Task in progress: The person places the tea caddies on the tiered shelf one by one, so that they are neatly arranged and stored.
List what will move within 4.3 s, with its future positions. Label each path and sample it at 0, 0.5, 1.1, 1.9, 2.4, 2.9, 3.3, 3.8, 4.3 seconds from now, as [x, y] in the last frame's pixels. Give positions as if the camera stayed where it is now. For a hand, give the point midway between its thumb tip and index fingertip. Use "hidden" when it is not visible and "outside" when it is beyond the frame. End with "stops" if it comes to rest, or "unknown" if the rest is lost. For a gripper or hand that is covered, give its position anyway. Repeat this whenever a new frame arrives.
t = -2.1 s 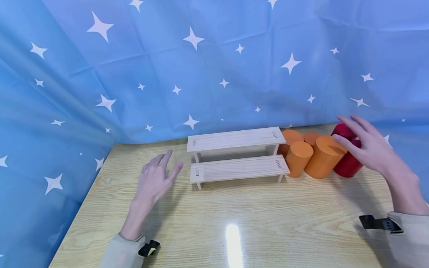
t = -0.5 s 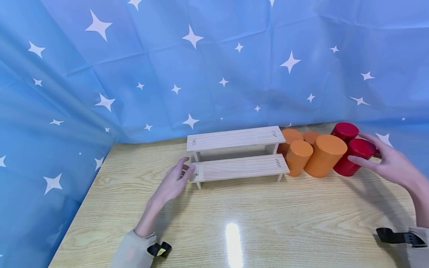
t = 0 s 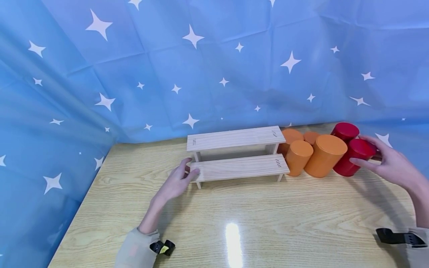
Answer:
red cylindrical tea caddy: [354, 158] [354, 157] [355, 156] [371, 140] [376, 127] [358, 121] [338, 119] [316, 122] [289, 128]
right hand: [362, 149] [363, 150] [366, 149] [386, 132] [395, 117] [375, 113] [351, 111] [327, 115] [299, 121]

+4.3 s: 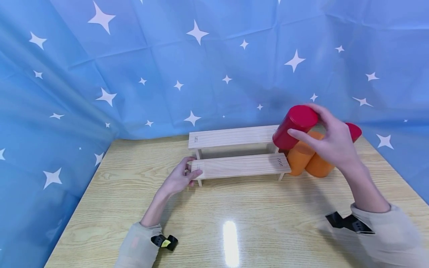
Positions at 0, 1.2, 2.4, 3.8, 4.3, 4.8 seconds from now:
red cylindrical tea caddy: [295, 127] [239, 145] [213, 156] stops
right hand: [303, 121] [242, 137] [213, 149] [218, 147] [228, 146] [243, 143]

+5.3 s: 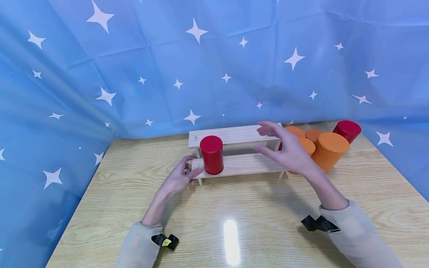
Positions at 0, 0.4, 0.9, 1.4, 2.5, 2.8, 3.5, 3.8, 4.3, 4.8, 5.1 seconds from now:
large orange tea caddy: [328, 153] [328, 153] [328, 153] [328, 153] [328, 153] [325, 154] [334, 148] [341, 142] [352, 134] hidden hidden
right hand: [263, 136] [281, 134] [306, 132] [327, 133] [337, 143] [335, 144] [340, 138] [349, 131] [364, 122] [355, 123] [338, 127]

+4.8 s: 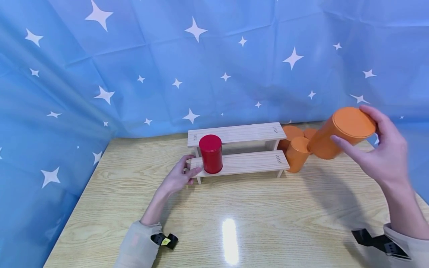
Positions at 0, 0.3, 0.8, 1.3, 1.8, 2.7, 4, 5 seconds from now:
large orange tea caddy: [341, 133] [326, 136] [301, 139] [272, 147] [254, 152] [242, 151] stops
right hand: [353, 123] [336, 127] [310, 132] [280, 138] [259, 142] [246, 141] [246, 138] [278, 134]

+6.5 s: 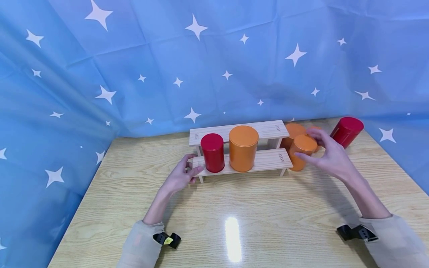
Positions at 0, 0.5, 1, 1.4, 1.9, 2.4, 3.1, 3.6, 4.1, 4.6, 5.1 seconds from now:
slim orange tea caddy: [302, 153] [302, 153] [302, 152] [303, 151] [305, 149] [306, 146] [302, 145] [286, 148] [275, 148] [272, 147] [272, 147]
right hand: [308, 143] [307, 145] [308, 145] [308, 144] [311, 143] [313, 140] [310, 139] [292, 141] [281, 141] stops

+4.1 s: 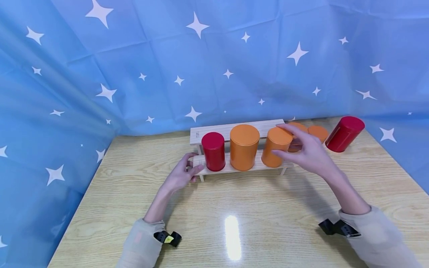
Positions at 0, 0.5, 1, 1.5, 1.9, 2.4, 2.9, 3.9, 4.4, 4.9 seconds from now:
right hand: [282, 140] [277, 139] [280, 137] [295, 136] [315, 129] [339, 122] [359, 118] [360, 125] [358, 125] [356, 126]

